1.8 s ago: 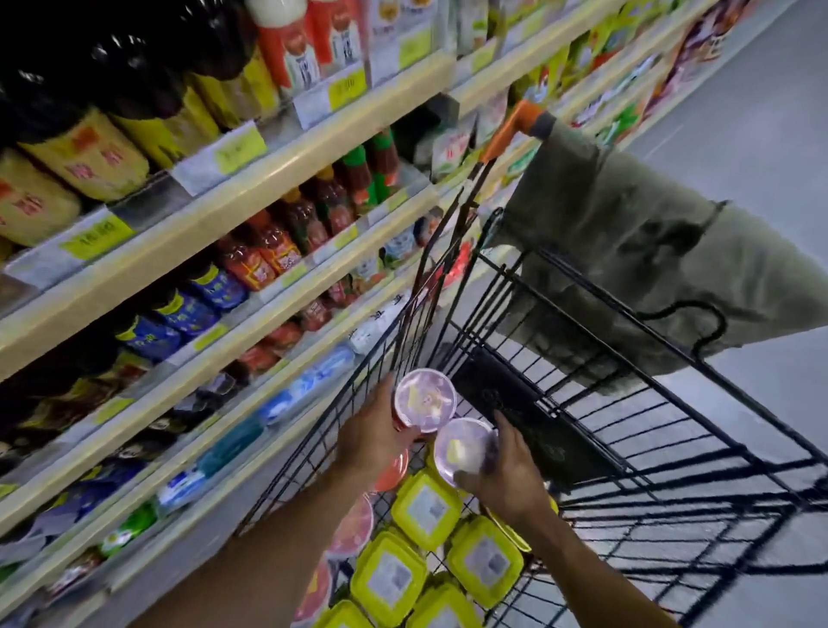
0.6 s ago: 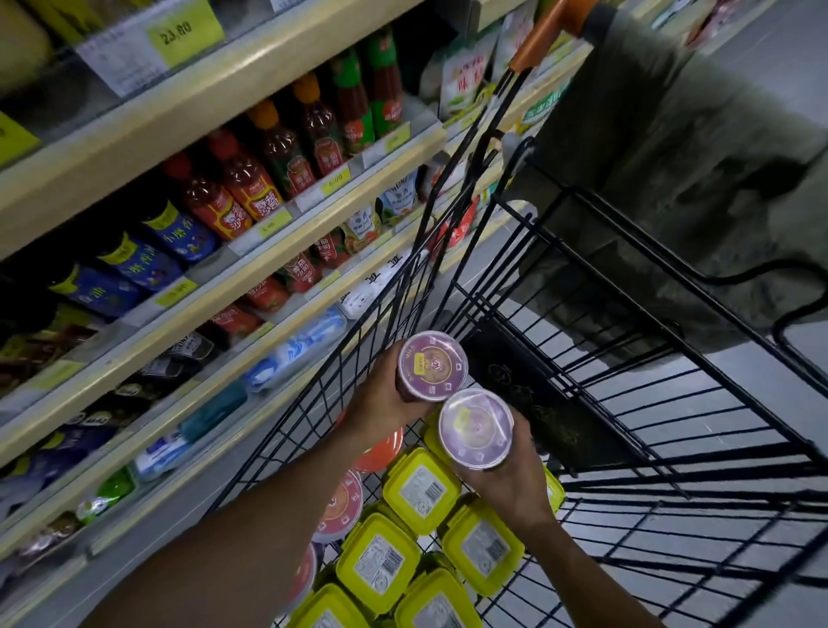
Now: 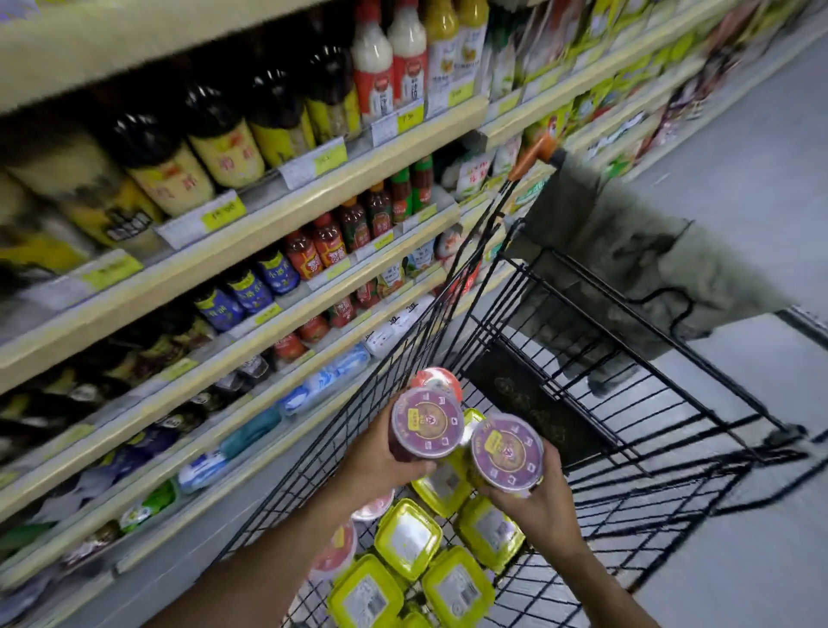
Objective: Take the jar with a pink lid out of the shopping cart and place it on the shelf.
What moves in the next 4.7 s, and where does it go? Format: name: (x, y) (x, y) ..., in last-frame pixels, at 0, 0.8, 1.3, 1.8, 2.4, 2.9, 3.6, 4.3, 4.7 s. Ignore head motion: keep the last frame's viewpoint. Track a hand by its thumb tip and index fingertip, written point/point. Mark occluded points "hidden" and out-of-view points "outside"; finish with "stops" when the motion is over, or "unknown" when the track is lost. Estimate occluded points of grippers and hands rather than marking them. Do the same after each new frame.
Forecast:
purple-lidded sauce jar: (427, 423) outside hidden hidden hidden hidden hidden hidden hidden
purple-lidded sauce jar: (506, 453) outside hidden hidden hidden hidden hidden hidden hidden
left hand: (435, 471)/(413, 402) outside unknown
right hand: (477, 492)/(518, 436) outside unknown

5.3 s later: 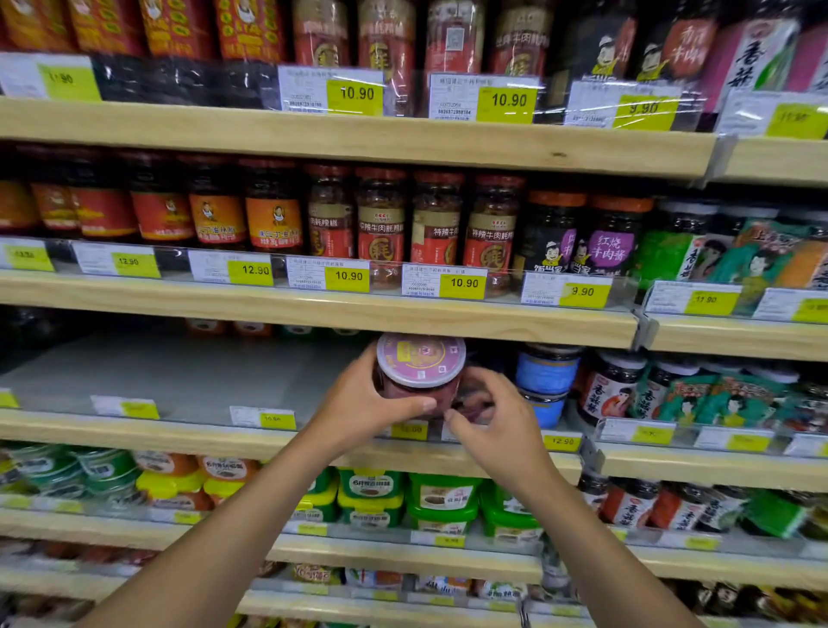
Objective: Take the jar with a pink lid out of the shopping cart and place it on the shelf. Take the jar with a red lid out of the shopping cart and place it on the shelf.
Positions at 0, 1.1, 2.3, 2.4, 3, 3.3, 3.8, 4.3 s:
purple-lidded sauce jar: (419, 373) (458, 362) (450, 364) (450, 364) (450, 364) (450, 364) hidden hidden
purple-lidded sauce jar: (472, 404) (458, 409) (447, 405) (447, 405) (447, 405) (447, 405) hidden hidden
left hand: (433, 405)/(410, 348) (460, 374)/(439, 345) (405, 441)/(379, 372) (390, 466)/(370, 391) outside/(511, 604) outside outside outside
right hand: (448, 413)/(454, 375) (465, 391)/(481, 354) (471, 442)/(506, 402) (472, 465)/(509, 421) outside outside unknown

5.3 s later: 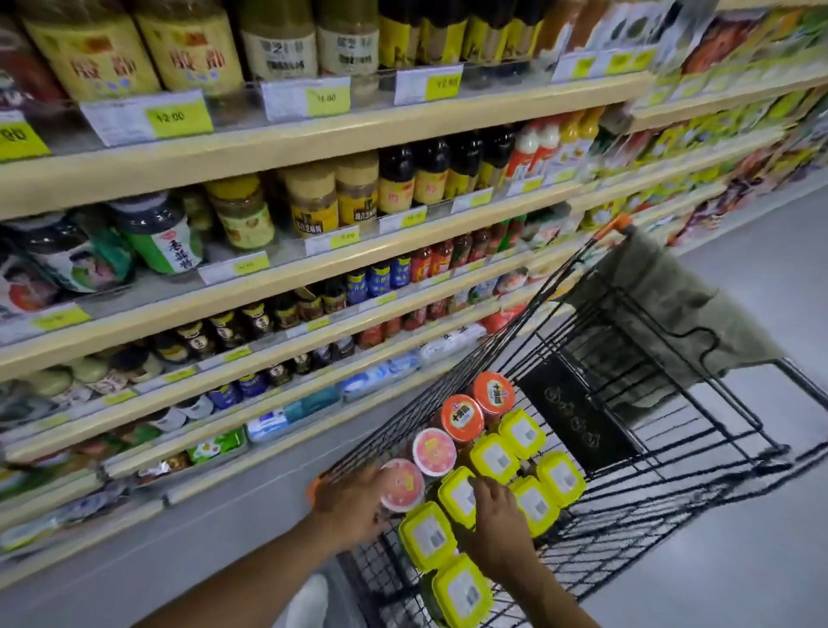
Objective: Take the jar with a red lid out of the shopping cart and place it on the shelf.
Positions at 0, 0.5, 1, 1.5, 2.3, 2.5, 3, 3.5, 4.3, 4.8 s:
red sauce jar with pinkish-red lid: (400, 486) (400, 486) (400, 486) (393, 482) (384, 476) (347, 495) outside hidden hidden hidden
red sauce jar with pinkish-red lid: (433, 452) (433, 452) (433, 452) (421, 446) (430, 424) (387, 447) outside hidden hidden hidden
left hand: (387, 521)/(395, 462) (383, 504)/(385, 447) (388, 509)/(388, 448) (397, 505)/(377, 449) (414, 510)/(356, 437) (387, 534)/(337, 452) outside unknown
right hand: (450, 523)/(472, 478) (441, 475)/(442, 430) (427, 474)/(425, 417) (423, 465)/(425, 411) (439, 457)/(425, 377) (393, 491)/(371, 387) outside unknown

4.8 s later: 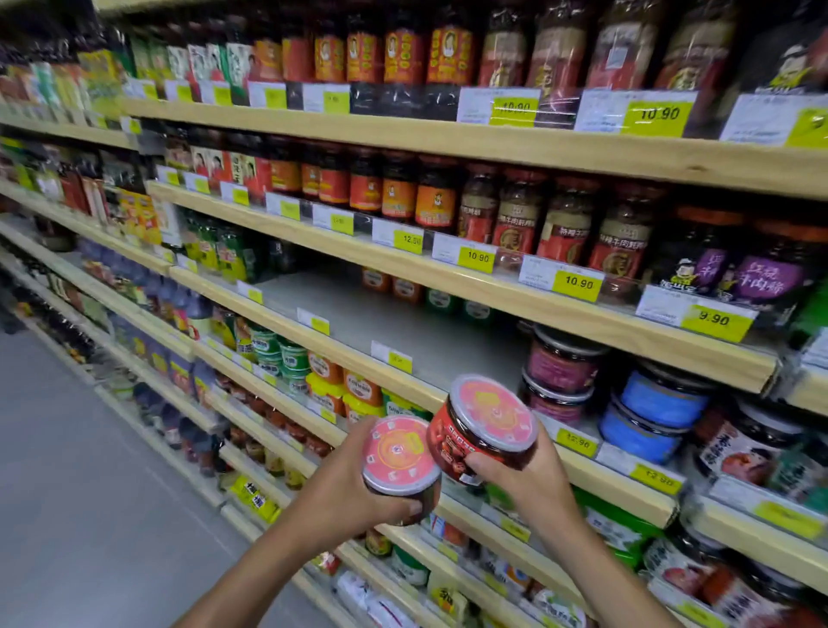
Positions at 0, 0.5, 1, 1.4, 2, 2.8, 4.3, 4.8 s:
red sauce jar with pinkish-red lid: (401, 465) (378, 403) (346, 383) (334, 377) (342, 377) (346, 355) (479, 315) (496, 319)
red sauce jar with pinkish-red lid: (480, 430) (444, 386) (449, 337) (453, 341) (451, 346) (491, 340) (492, 352) (492, 352)
left hand: (416, 505)/(395, 429) (387, 439)/(391, 377) (351, 421)/(365, 362) (340, 412)/(354, 356) (348, 413)/(359, 357) (351, 390)/(364, 333) (499, 321)/(487, 304) (504, 338)/(506, 309)
right hand: (465, 470)/(492, 412) (423, 400)/(482, 365) (426, 337)/(483, 330) (429, 336)/(482, 334) (452, 363)/(453, 335) (477, 355)/(502, 335) (477, 376)/(499, 343) (474, 371)/(480, 386)

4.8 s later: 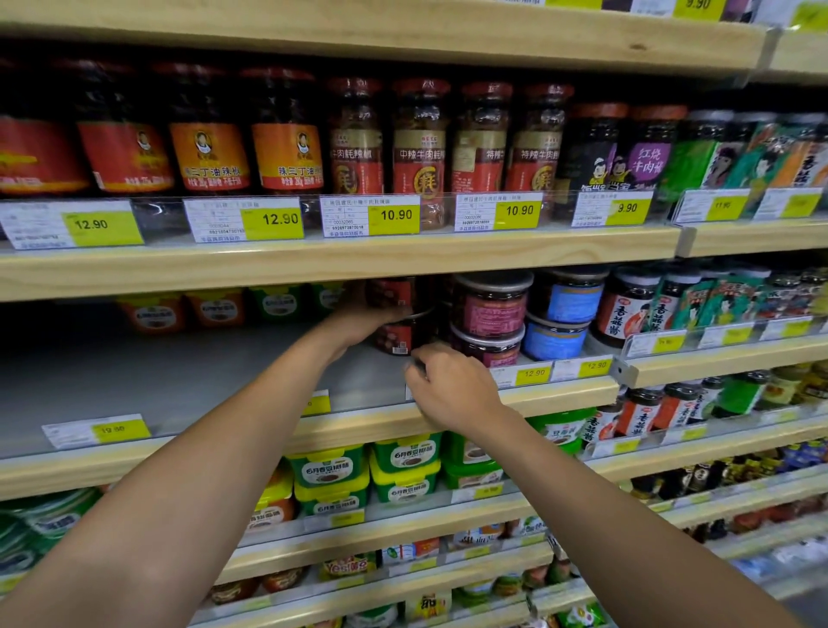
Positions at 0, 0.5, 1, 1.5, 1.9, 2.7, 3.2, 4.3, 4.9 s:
left hand: (412, 312)/(390, 280) (409, 311)/(388, 281) (410, 321)/(395, 290) (410, 324)/(396, 291) (395, 344)/(381, 302) (793, 605)/(741, 494) outside outside outside
right hand: (414, 363)/(423, 376) (408, 366)/(416, 380) (411, 367)/(415, 385) (411, 371)/(420, 393) (426, 387)/(425, 363) outside outside outside outside

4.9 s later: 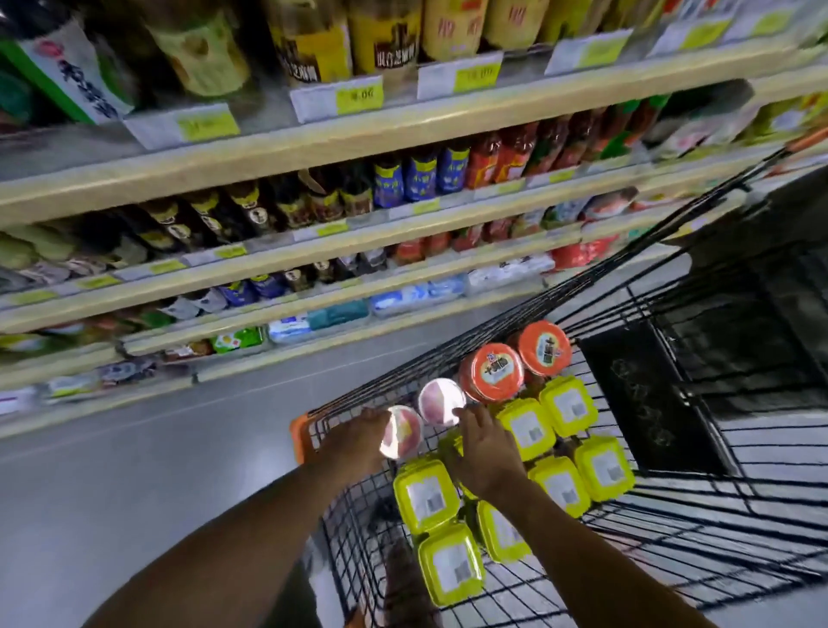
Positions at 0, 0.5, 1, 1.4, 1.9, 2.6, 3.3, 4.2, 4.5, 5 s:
red sauce jar with pinkish-red lid: (400, 433) (400, 433) (400, 433) (391, 436) (386, 429) (309, 444) hidden hidden hidden hidden
left hand: (376, 457)/(385, 411) (380, 454)/(407, 398) (381, 465)/(385, 401) (386, 458)/(385, 394) (384, 461)/(377, 385) (319, 512)/(286, 386) unknown
right hand: (445, 460)/(455, 430) (443, 432)/(443, 387) (435, 425)/(447, 368) (426, 424)/(443, 368) (438, 423)/(460, 358) (413, 467)/(461, 336) unknown

